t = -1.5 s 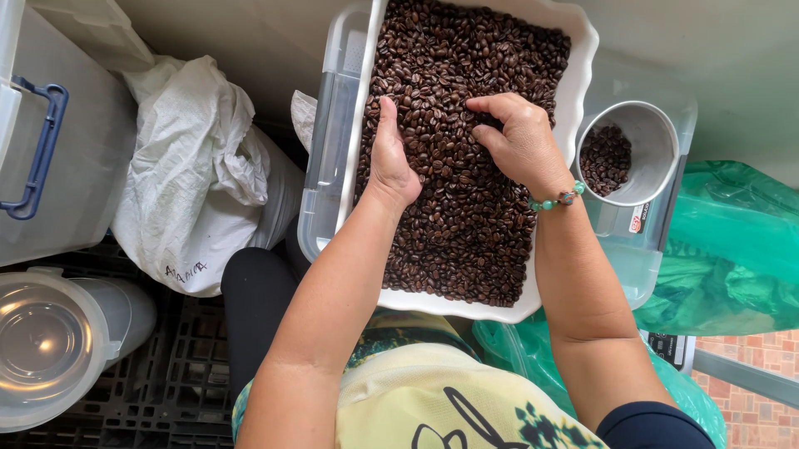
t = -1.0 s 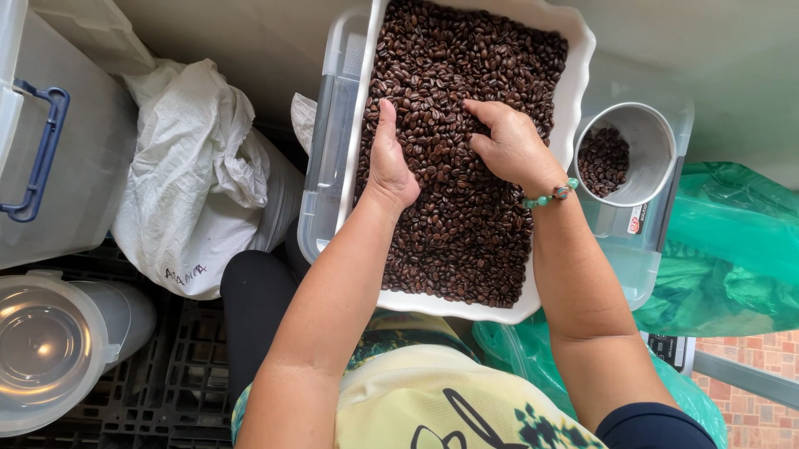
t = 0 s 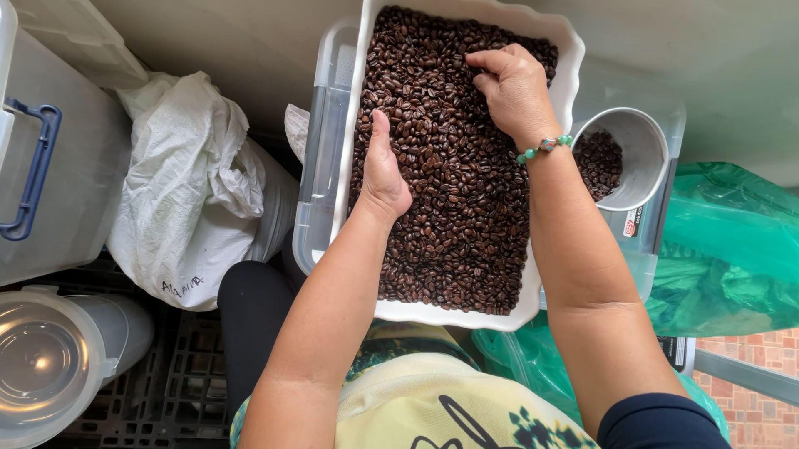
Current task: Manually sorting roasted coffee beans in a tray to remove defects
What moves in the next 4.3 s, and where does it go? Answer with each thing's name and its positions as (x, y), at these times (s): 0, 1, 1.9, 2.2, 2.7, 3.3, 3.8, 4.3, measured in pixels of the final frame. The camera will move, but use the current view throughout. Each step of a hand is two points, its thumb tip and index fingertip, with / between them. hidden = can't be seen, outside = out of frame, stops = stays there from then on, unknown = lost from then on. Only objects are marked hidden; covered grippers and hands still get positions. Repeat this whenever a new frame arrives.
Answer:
left hand: (375, 112)/(400, 108) (374, 111)/(395, 110) (373, 106)/(401, 106) (368, 104)/(429, 103) (381, 106)/(405, 104) (372, 111)/(386, 115) (363, 111)/(388, 109) (362, 109)/(422, 93)
right hand: (479, 76)/(469, 56) (552, 90)/(550, 85) (459, 143)/(452, 105) (449, 187)/(420, 150) (465, 165)/(453, 147) (481, 132)/(486, 82) (475, 137)/(472, 83) (434, 126)/(427, 113)

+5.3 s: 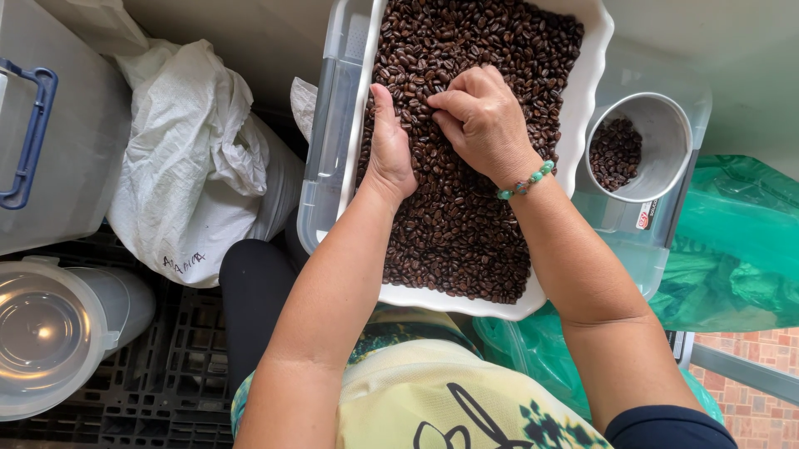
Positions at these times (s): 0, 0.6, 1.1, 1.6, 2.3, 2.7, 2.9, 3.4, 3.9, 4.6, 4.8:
left hand: (373, 86)/(435, 70) (368, 90)/(388, 91) (371, 87)/(398, 85) (374, 88)/(403, 85) (475, 110)/(461, 87) (433, 151)/(414, 124) (410, 139)/(394, 124) (386, 109)/(390, 112) (387, 97)/(400, 103) (385, 97)/(424, 93) (385, 98)/(421, 95)
right hand: (434, 107)/(432, 100) (573, 97)/(563, 106) (593, 132)/(592, 125) (494, 120)/(488, 96) (479, 182)/(470, 146) (476, 182)/(468, 150) (490, 167)/(479, 136) (511, 136)/(506, 86) (501, 146)/(475, 94) (462, 134)/(458, 117) (465, 131)/(459, 126)

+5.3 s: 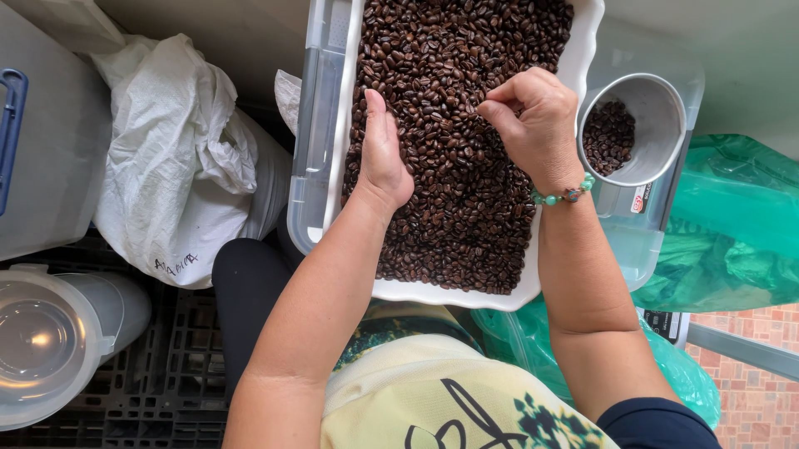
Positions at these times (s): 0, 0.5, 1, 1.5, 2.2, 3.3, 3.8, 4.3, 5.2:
left hand: (364, 94)/(382, 98) (359, 91)/(404, 81) (359, 90)/(412, 70) (356, 94)/(380, 98) (357, 90)/(364, 91) (364, 70)/(389, 92) (365, 78)/(385, 101) (357, 80)/(377, 100) (382, 76)/(389, 81)
right hand: (486, 100)/(491, 106) (416, 89)/(406, 80) (416, 90)/(410, 92) (606, 99)/(598, 100) (540, 147)/(553, 119) (558, 152)/(552, 116) (557, 150)/(551, 115) (560, 149)/(552, 114) (477, 145)/(468, 118)

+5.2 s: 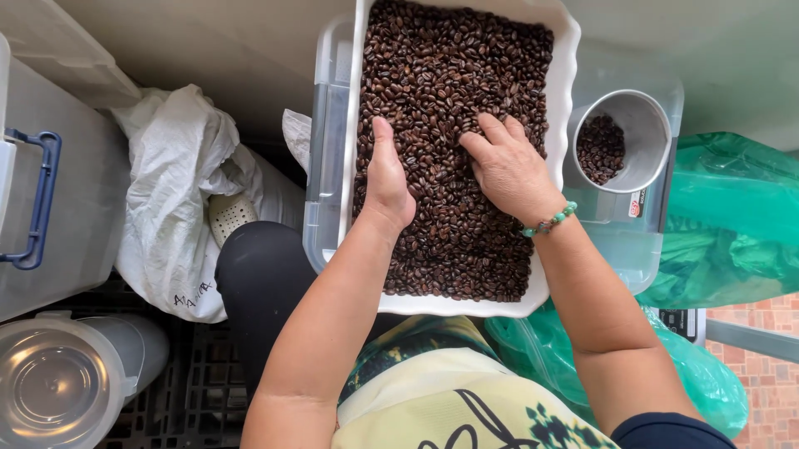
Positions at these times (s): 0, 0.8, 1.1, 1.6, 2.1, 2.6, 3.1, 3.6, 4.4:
left hand: (385, 109)/(390, 111) (459, 216)/(443, 172) (452, 295)/(456, 235) (447, 280)/(445, 223) (422, 256)/(417, 211) (363, 174)/(360, 137) (358, 174)/(341, 130) (357, 173)/(344, 134) (358, 171)/(349, 135)
right hand: (476, 162)/(464, 137) (449, 93)/(441, 77) (417, 163)/(400, 146) (409, 79)/(400, 66) (400, 80)/(393, 77) (420, 67)/(418, 73) (412, 84)/(404, 79) (413, 85)/(418, 87) (432, 247)/(408, 212)

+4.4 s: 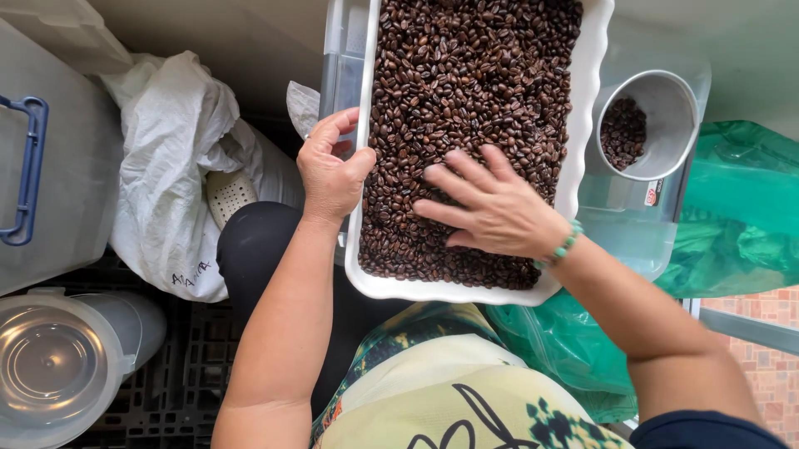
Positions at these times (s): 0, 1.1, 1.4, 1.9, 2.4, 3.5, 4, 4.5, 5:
right hand: (445, 235)/(422, 197) (495, 200)/(500, 149) (497, 200)/(482, 155) (513, 137)/(509, 103) (445, 241)/(411, 195) (490, 178)/(469, 170) (453, 232)/(395, 228) (484, 107)/(458, 82) (399, 215)/(393, 212)

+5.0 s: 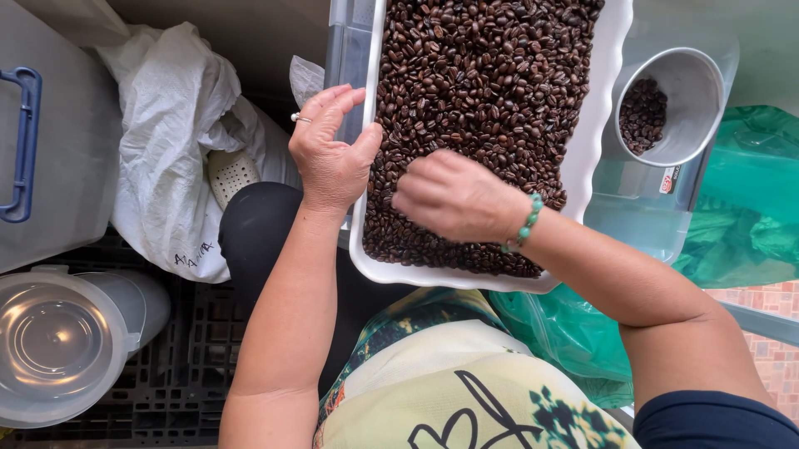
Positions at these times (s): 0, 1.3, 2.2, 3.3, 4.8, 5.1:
right hand: (407, 198)/(400, 195) (500, 106)/(500, 100) (528, 124)/(521, 113) (477, 205)/(461, 186) (410, 194)/(381, 192) (456, 96)/(431, 92)

